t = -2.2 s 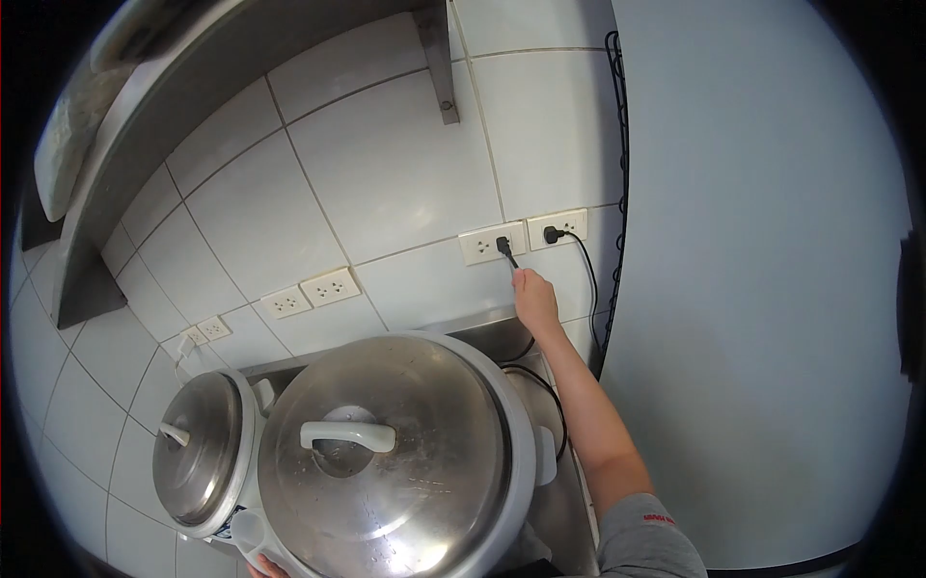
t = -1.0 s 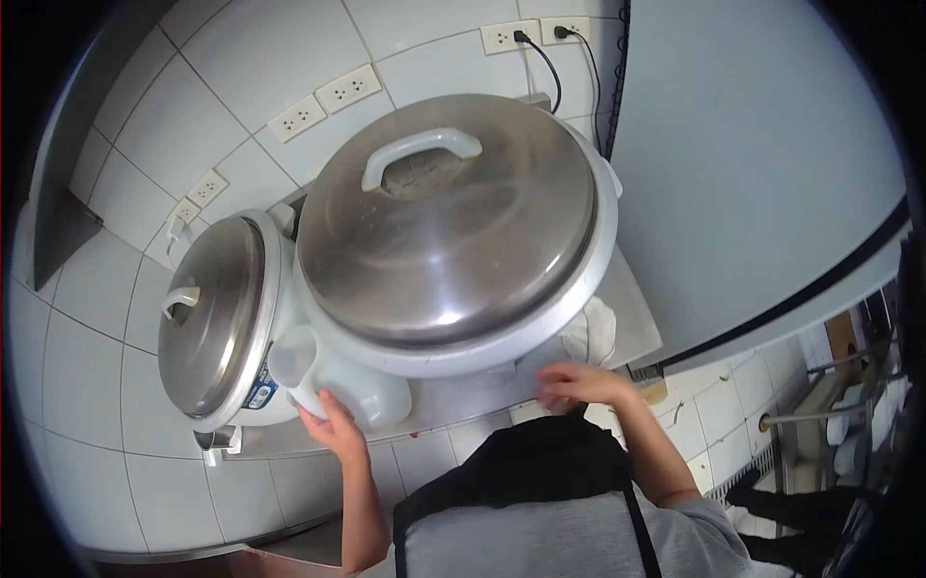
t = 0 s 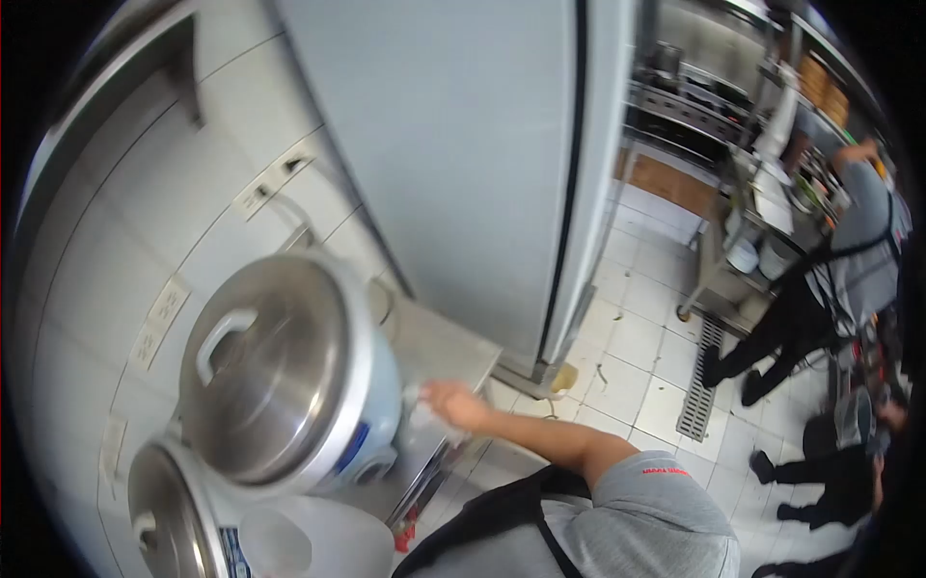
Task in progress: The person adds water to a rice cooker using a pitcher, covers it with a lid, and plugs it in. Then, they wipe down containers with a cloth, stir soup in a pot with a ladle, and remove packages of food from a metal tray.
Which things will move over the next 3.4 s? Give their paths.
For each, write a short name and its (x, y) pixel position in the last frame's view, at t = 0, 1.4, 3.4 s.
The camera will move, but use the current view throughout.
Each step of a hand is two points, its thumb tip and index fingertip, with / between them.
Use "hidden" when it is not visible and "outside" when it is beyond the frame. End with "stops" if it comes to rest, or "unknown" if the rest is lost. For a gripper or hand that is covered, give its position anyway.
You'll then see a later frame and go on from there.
translucent plastic pitcher: (311, 542) (675, 201) hidden
white wiping cloth: (420, 416) (675, 261) (609, 159)
left hand: (294, 577)/(269, 560) (677, 223)/(674, 208) (595, 398)/(590, 405)
right hand: (437, 409)/(428, 399) (677, 210)/(672, 214) (611, 136)/(609, 140)

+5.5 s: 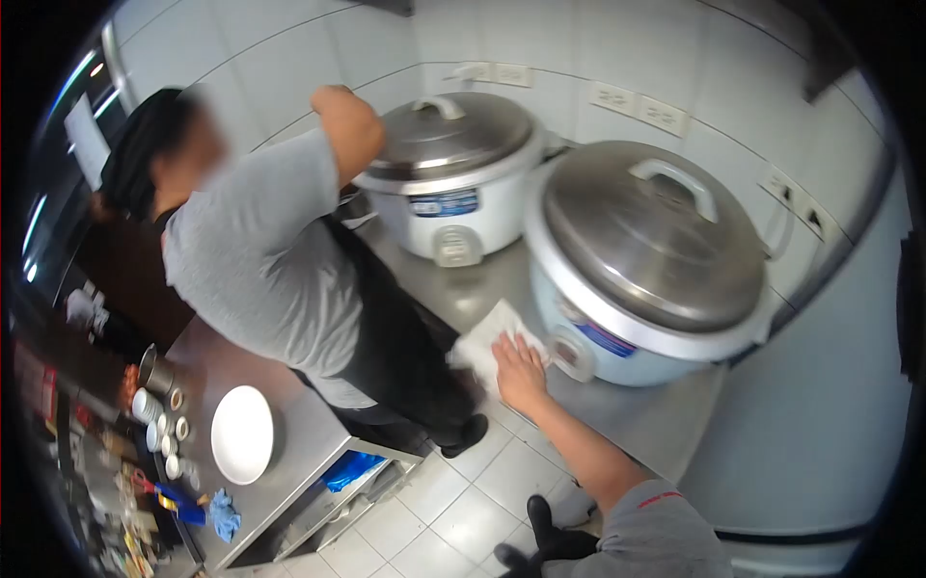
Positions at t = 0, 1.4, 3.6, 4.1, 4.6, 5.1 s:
white wiping cloth: (492, 344) (529, 440) hidden hidden hidden hidden
left hand: (419, 576)/(413, 574) outside unknown
right hand: (504, 370)/(498, 345) (532, 446)/(530, 430) unknown

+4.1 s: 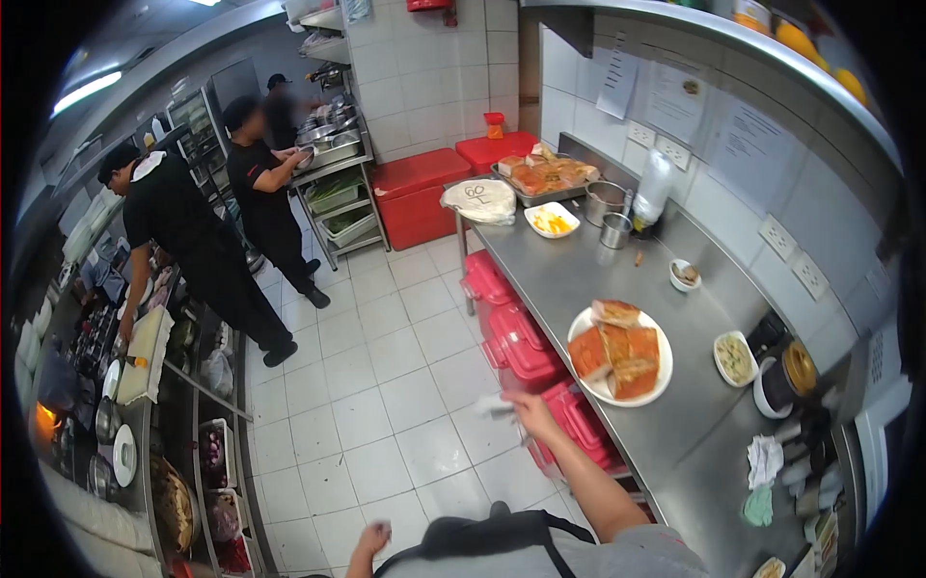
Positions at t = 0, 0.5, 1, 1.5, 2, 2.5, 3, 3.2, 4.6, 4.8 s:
white wiping cloth: (499, 410) (561, 276) (424, 267) (428, 185) (462, 160) (471, 145) (490, 147) (495, 143) (563, 144) (538, 136)
left hand: (390, 526)/(385, 526) (330, 472)/(329, 478) (370, 259)/(374, 259) (384, 202)/(387, 204) (399, 186)/(401, 188) (401, 157)/(401, 158) (447, 69)/(450, 63) stops
right hand: (519, 405)/(507, 395) (542, 293)/(548, 277) (427, 256)/(420, 258) (434, 175)/(439, 177) (467, 155)/(470, 156) (472, 142)/(474, 142) (482, 150)/(482, 147) (496, 145)/(495, 142) (558, 148)/(562, 144) (537, 138)/(539, 134)

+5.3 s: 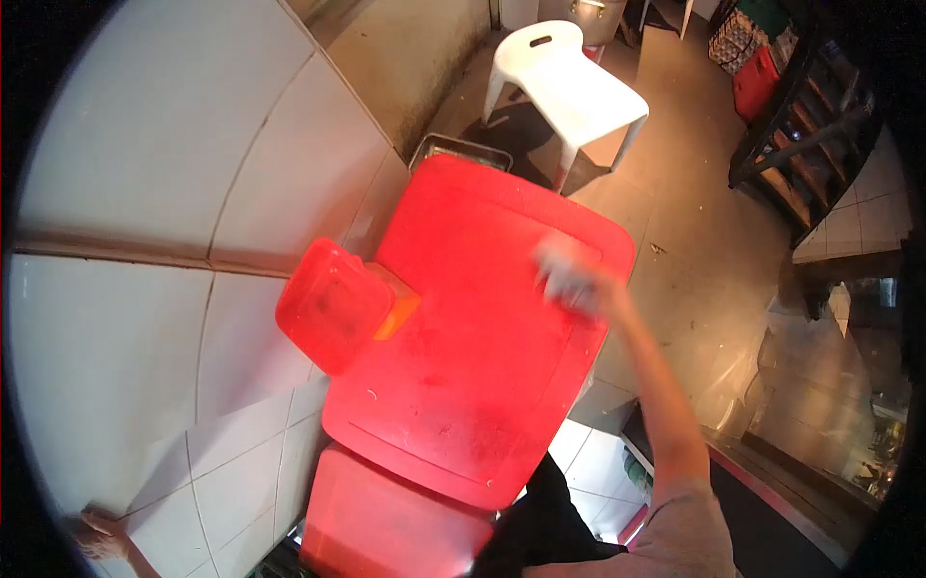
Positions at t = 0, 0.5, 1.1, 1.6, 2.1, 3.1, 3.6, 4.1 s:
white wiping cloth: (567, 280) (511, 458) (436, 311) (311, 384) (487, 476) (481, 481) (453, 301) (430, 406)
right hand: (580, 282)/(563, 280) (517, 439)/(511, 436) (446, 337)/(437, 313) (324, 384)/(313, 385) (478, 472)/(468, 480) (486, 465)/(478, 465) (445, 327)/(428, 304) (399, 361)/(404, 309)

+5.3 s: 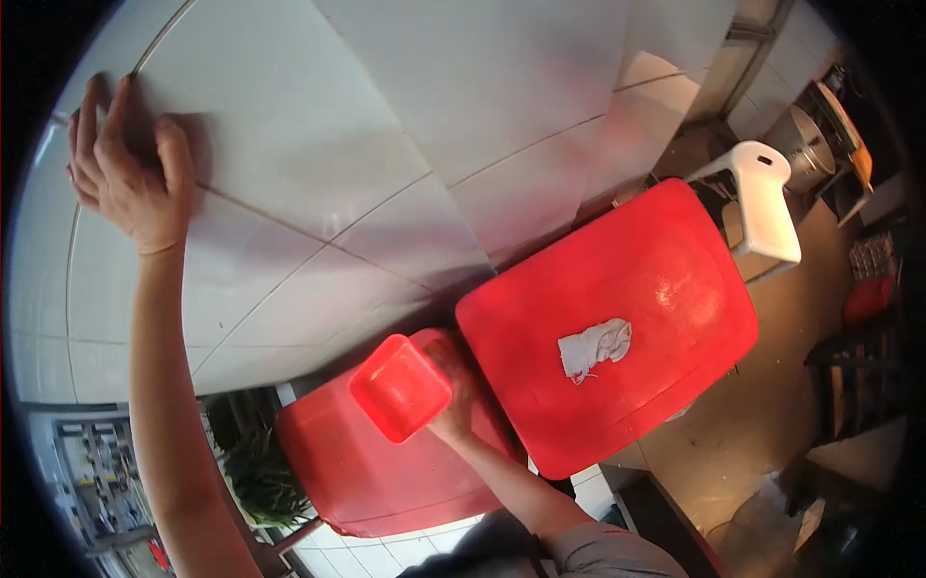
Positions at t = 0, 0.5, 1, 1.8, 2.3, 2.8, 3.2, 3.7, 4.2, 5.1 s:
white wiping cloth: (595, 348) (556, 309) (684, 207) (594, 426) (572, 359) stops
metal ladle with wooden handle: hidden hidden hidden hidden (811, 143) (811, 143) (811, 143) (811, 143) (811, 143) (833, 171)
left hand: (166, 112)/(134, 77) (161, 98)/(142, 60) (181, 102)/(140, 67) (163, 112)/(121, 77) (549, 358)/(562, 317) (608, 456)/(599, 441) (721, 371)/(711, 364) (831, 267)/(825, 263) (829, 232)/(816, 229) (864, 173)/(860, 172)
right hand: (418, 406)/(438, 368) (538, 326)/(557, 302) (691, 207)/(681, 200) (604, 456)/(607, 443) (673, 462)/(699, 429) (757, 501)/(756, 496) (815, 439)/(813, 433) (849, 418)/(846, 420) (889, 306)/(888, 303) (850, 166)/(854, 174)

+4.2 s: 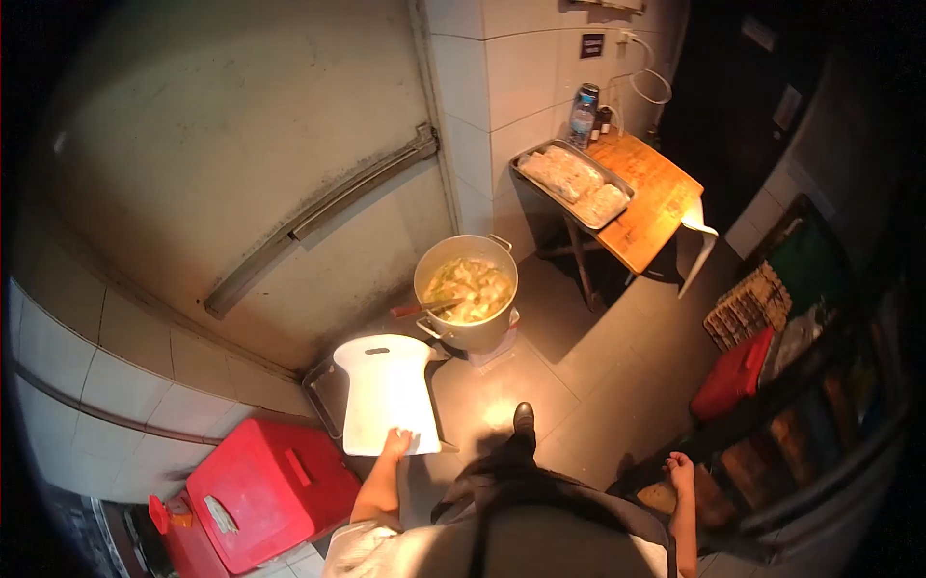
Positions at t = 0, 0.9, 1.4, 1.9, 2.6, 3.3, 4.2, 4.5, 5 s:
metal ladle with wooden handle: (427, 306) (513, 303) (502, 264) (504, 302) (519, 295) (526, 273) (506, 275) (507, 302) (512, 299)
left hand: (412, 433)/(399, 431) (535, 294)/(529, 296) (529, 486)/(529, 491) (511, 460)/(508, 457) (497, 459)/(493, 455) (493, 445)/(488, 441) (506, 484)/(503, 484) (498, 466)/(495, 466) (496, 459)/(493, 457)
right hand: (667, 461)/(667, 456) (521, 289)/(520, 304) (534, 257)/(528, 251) (521, 307)/(523, 306) (557, 300)/(542, 294) (579, 274)/(557, 263) (532, 273)/(529, 275) (520, 299)/(519, 297) (537, 294)/(529, 293)

